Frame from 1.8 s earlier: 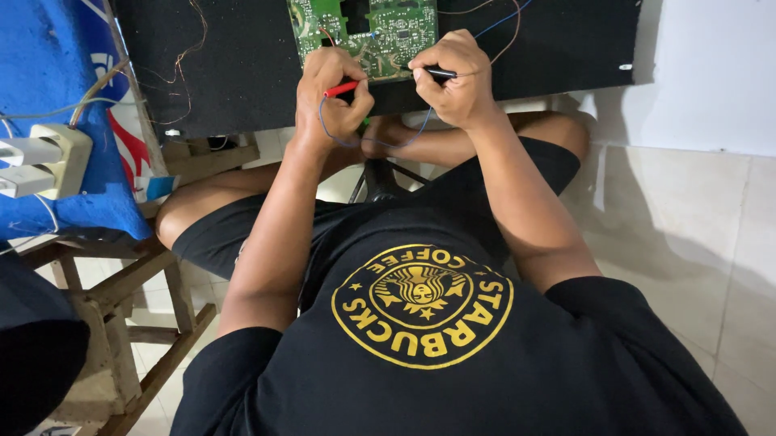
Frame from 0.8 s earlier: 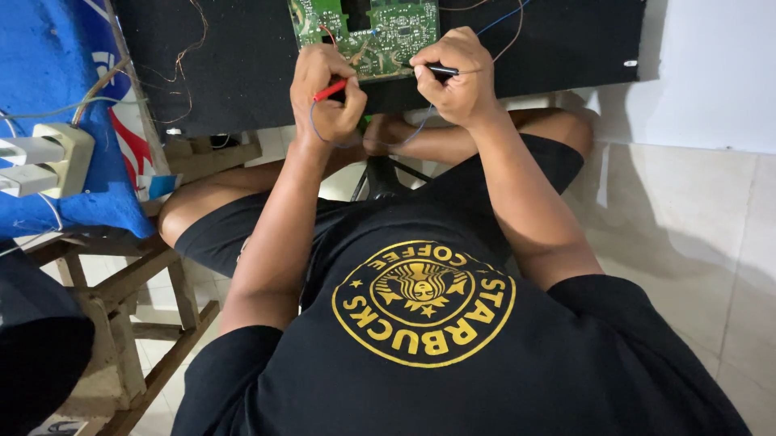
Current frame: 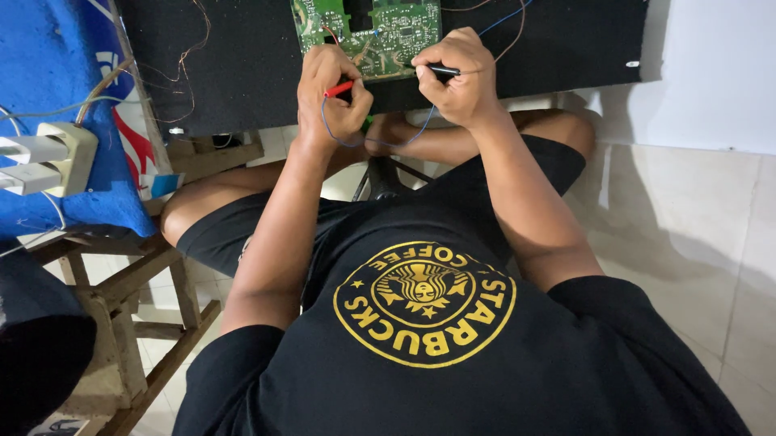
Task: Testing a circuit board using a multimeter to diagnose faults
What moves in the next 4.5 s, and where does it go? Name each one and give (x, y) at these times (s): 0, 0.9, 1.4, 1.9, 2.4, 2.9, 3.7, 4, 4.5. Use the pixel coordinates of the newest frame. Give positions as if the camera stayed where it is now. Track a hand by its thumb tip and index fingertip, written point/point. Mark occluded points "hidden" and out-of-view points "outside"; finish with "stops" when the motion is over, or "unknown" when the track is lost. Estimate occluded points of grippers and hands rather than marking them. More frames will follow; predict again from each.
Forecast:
left hand: (354, 85)/(351, 83) (356, 84)/(351, 84) (355, 83)/(352, 84) (355, 83)/(351, 84) (355, 84)/(352, 84) (356, 86)/(352, 86) (352, 76)/(354, 74) (361, 63)/(361, 60) (362, 60)/(362, 57)

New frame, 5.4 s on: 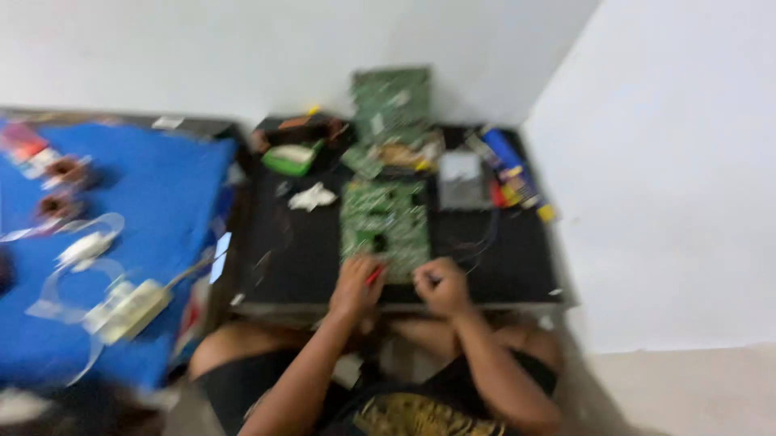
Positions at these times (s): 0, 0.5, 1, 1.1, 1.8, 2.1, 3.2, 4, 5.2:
black multimeter probe: (432, 281) (429, 280) (419, 287) (418, 289) (421, 285) (419, 285) (419, 283) (423, 285) (428, 277)
left hand: (386, 273)/(382, 266) (387, 275)/(386, 266) (396, 292)/(399, 282) (397, 292)/(400, 280) (398, 288)/(393, 273) (393, 286)/(391, 283) (396, 294)/(390, 283) (394, 292)/(387, 279) (401, 281)/(394, 272)
right hand: (416, 277)/(419, 276) (415, 273)/(408, 266) (406, 282)/(403, 282) (405, 285)/(402, 279) (400, 279)/(403, 280) (399, 281)/(401, 282) (403, 282)/(406, 277) (401, 281)/(405, 282) (408, 275)/(413, 272)

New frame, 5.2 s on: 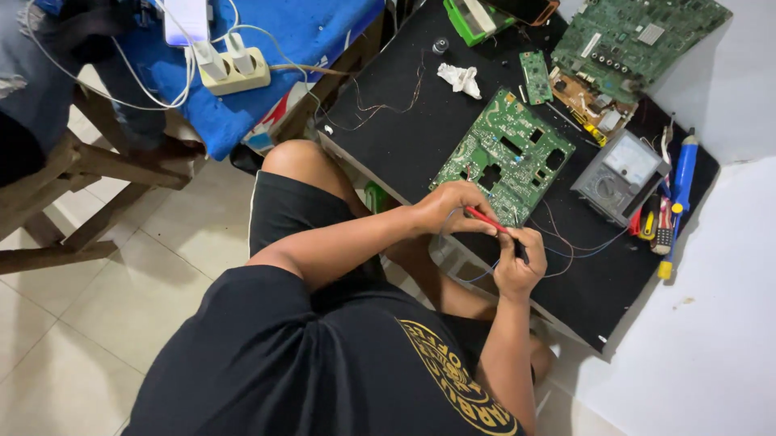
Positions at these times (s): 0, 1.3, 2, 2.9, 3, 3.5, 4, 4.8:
red multimeter probe: (485, 219) (465, 189) (465, 193) (464, 192) (463, 192) (459, 182) (502, 130) (490, 138)
black multimeter probe: (519, 248) (528, 241) (527, 247) (538, 246) (540, 242) (540, 240) (578, 202) (562, 200)
green circuit board with cutouts: (504, 161) (504, 161) (504, 161) (504, 161) (504, 161) (504, 161) (504, 161) (497, 176)
left hand: (497, 234)/(496, 220) (475, 195)/(474, 186) (475, 198)/(476, 189) unknown
right hand: (501, 231)/(508, 232) (524, 236)/(525, 226) (522, 237)/(521, 229) (534, 238)/(540, 227) (535, 236)/(532, 229) (536, 229)/(533, 223) (567, 193)/(565, 189) (557, 190)/(558, 186)

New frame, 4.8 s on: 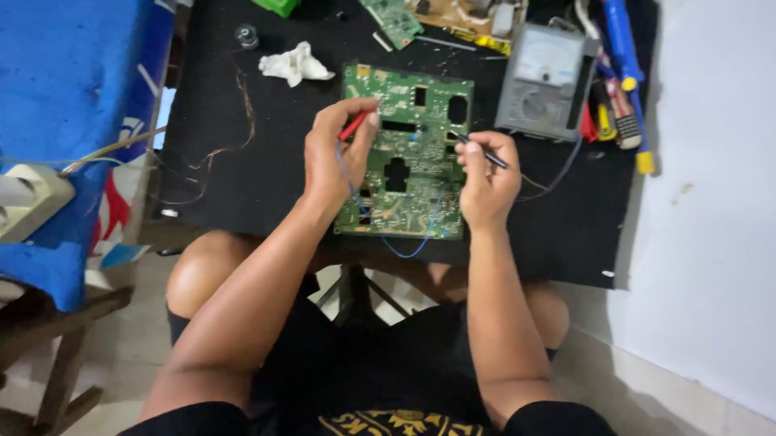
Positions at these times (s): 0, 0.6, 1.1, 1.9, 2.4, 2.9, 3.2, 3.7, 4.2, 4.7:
red multimeter probe: (355, 124) (345, 118) (365, 138) (380, 155) (372, 157) (382, 160) (403, 155) (410, 161) stops
black multimeter probe: (484, 151) (494, 167) (487, 176) (480, 181) (491, 171) (490, 175) (487, 173) (481, 173) stops
green circuit board with cutouts: (404, 151) (402, 160) (404, 178) (404, 193) (407, 200) (409, 199) (406, 187) (407, 180) stops
left hand: (375, 117)/(375, 102) (359, 115)/(364, 101) (380, 139)/(385, 130) (396, 159)/(396, 149) (391, 161)/(391, 156) (400, 163)/(399, 155) (419, 158)/(418, 150) (424, 159)/(425, 148) stops
right hand: (471, 142)/(472, 136) (488, 161)/(485, 154) (476, 167)/(473, 166) (467, 170)/(464, 167) (483, 164)/(474, 159) (483, 165)/(474, 160) (476, 164)/(473, 159) (469, 164)/(470, 160) (463, 165)/(463, 165) (462, 168)/(462, 167)

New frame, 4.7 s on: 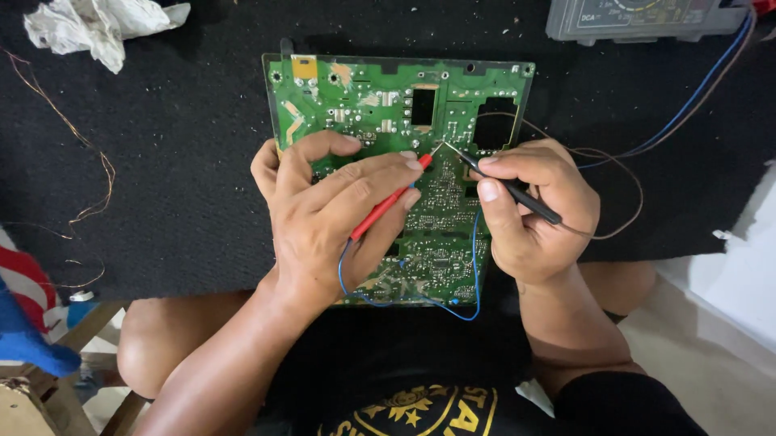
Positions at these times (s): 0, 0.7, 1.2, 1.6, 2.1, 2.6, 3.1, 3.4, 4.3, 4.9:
red multimeter probe: (390, 199) (392, 197) (391, 198) (390, 199) (391, 197) (392, 197) (400, 199) (404, 188) (414, 175) (416, 172)
green circuit board with cutouts: (398, 187) (398, 187) (396, 189) (395, 189) (396, 187) (396, 186) (396, 178) (396, 170) stops

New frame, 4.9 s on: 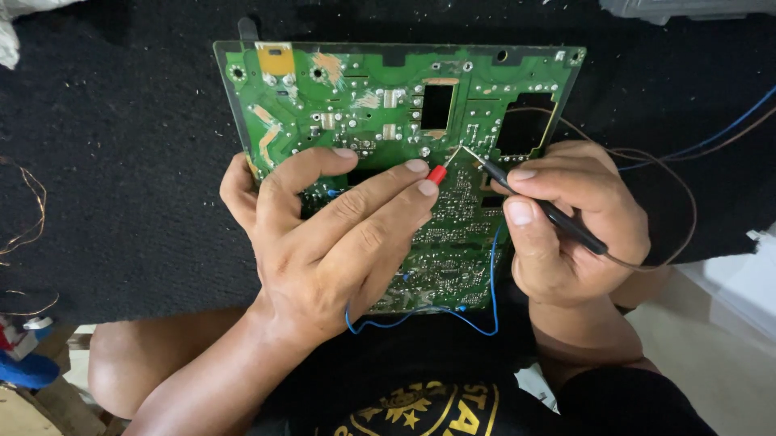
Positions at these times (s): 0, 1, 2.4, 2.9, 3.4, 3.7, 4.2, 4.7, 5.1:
red multimeter probe: (422, 194) (423, 194) (399, 230) (408, 222) (412, 216) (414, 224) (412, 244) stops
black multimeter probe: (544, 207) (543, 203) (561, 214) (575, 207) (581, 192) (583, 194) (591, 205) (595, 199) (602, 208)
green circuit board with cutouts: (399, 190) (400, 191) (405, 254) (412, 243) (413, 237) (413, 246) (415, 264) stops
left hand: (419, 199)/(431, 193) (420, 199)/(431, 193) (419, 234)/(428, 228) (438, 226)/(439, 219) (443, 221)/(443, 214) (443, 231)/(445, 219) (439, 250)/(448, 235) (438, 249)/(447, 226) (439, 252)/(445, 228)
right hand: (517, 196)/(524, 183) (514, 194)/(521, 178) (526, 198)/(516, 191) (550, 193)/(541, 182) (554, 180)/(541, 167) (556, 180)/(540, 173) (562, 193)/(549, 182) (566, 184)/(555, 176) (571, 194)/(560, 183)

